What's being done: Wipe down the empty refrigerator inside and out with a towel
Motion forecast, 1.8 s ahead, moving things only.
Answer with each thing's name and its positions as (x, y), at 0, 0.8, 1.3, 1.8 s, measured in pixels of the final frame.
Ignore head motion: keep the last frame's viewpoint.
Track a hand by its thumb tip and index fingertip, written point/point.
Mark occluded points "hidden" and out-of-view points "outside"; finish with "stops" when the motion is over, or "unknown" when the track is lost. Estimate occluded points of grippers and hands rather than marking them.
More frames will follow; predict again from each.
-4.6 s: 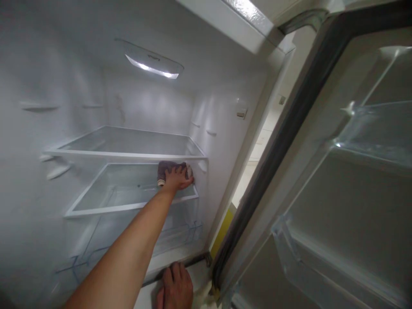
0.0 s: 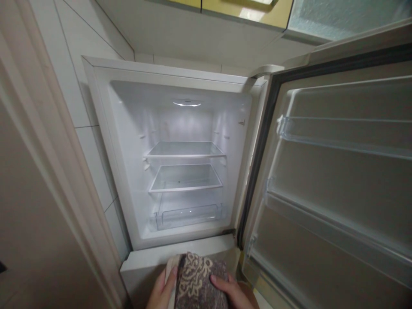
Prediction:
brown patterned towel: (196, 282) (180, 154) (177, 145) (166, 154)
left hand: (176, 265)/(179, 263) (161, 263)/(171, 243) unknown
right hand: (214, 275)/(207, 269) (166, 152)/(173, 149) (167, 143)/(174, 141) (155, 153)/(160, 148)

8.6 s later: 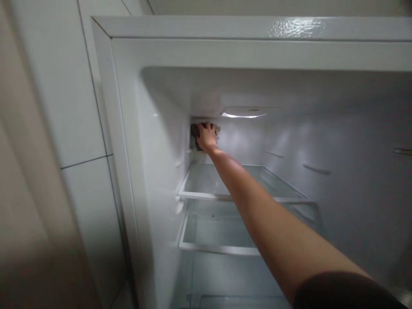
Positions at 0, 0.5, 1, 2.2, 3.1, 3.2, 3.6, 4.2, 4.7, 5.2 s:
brown patterned towel: (203, 136) (199, 171) (174, 136) (143, 238) (155, 290) outside outside outside outside outside
right hand: (200, 135)/(199, 125) (187, 162)/(191, 162) (177, 117)/(179, 114) (128, 266)/(128, 235) outside outside outside outside outside outside

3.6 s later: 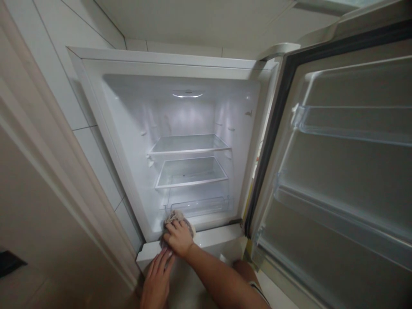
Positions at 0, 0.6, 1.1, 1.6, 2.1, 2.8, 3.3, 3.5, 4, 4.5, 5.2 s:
brown patterned towel: (177, 226) (225, 221) (200, 218) (215, 247) (213, 251) (218, 256) (216, 262) (215, 268) (212, 261) (215, 254) (196, 261)
left hand: (162, 270)/(175, 255) (182, 208)/(189, 202) (189, 217)/(189, 209) (209, 232)/(207, 224) (190, 230)/(197, 230) (203, 242)/(203, 245) (201, 266)/(195, 259) (195, 266)/(188, 261) (191, 273)/(191, 267) (189, 259)/(186, 259) (184, 247)/(184, 244)
right hand: (164, 238)/(166, 237) (219, 226)/(213, 225) (190, 233)/(188, 227) (221, 221)/(203, 233) (219, 237)/(215, 228) (220, 242)/(218, 224) (217, 238)/(228, 228) (220, 257)/(223, 244) (220, 249)/(226, 234) (225, 249)/(225, 221) (215, 234)/(215, 227)

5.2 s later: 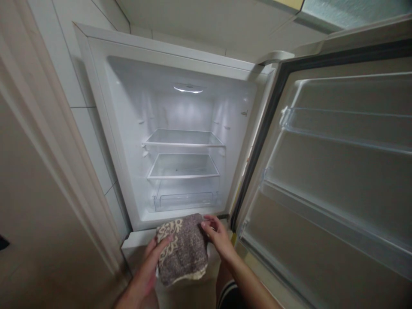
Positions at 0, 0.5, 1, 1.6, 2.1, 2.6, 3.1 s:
brown patterned towel: (182, 248) (161, 223) (180, 217) (189, 216) (179, 214) (162, 222) (210, 218)
left hand: (171, 235)/(171, 233) (169, 234)/(170, 225) (190, 227)/(189, 225) (195, 230)/(196, 221) (187, 225)/(187, 219) (161, 230)/(168, 224) (214, 229)/(215, 223)
right hand: (202, 224)/(203, 219) (195, 269)/(195, 263) (198, 248)/(201, 225) (201, 253)/(203, 228) (199, 253)/(203, 226) (203, 254)/(203, 225) (211, 265)/(209, 242)

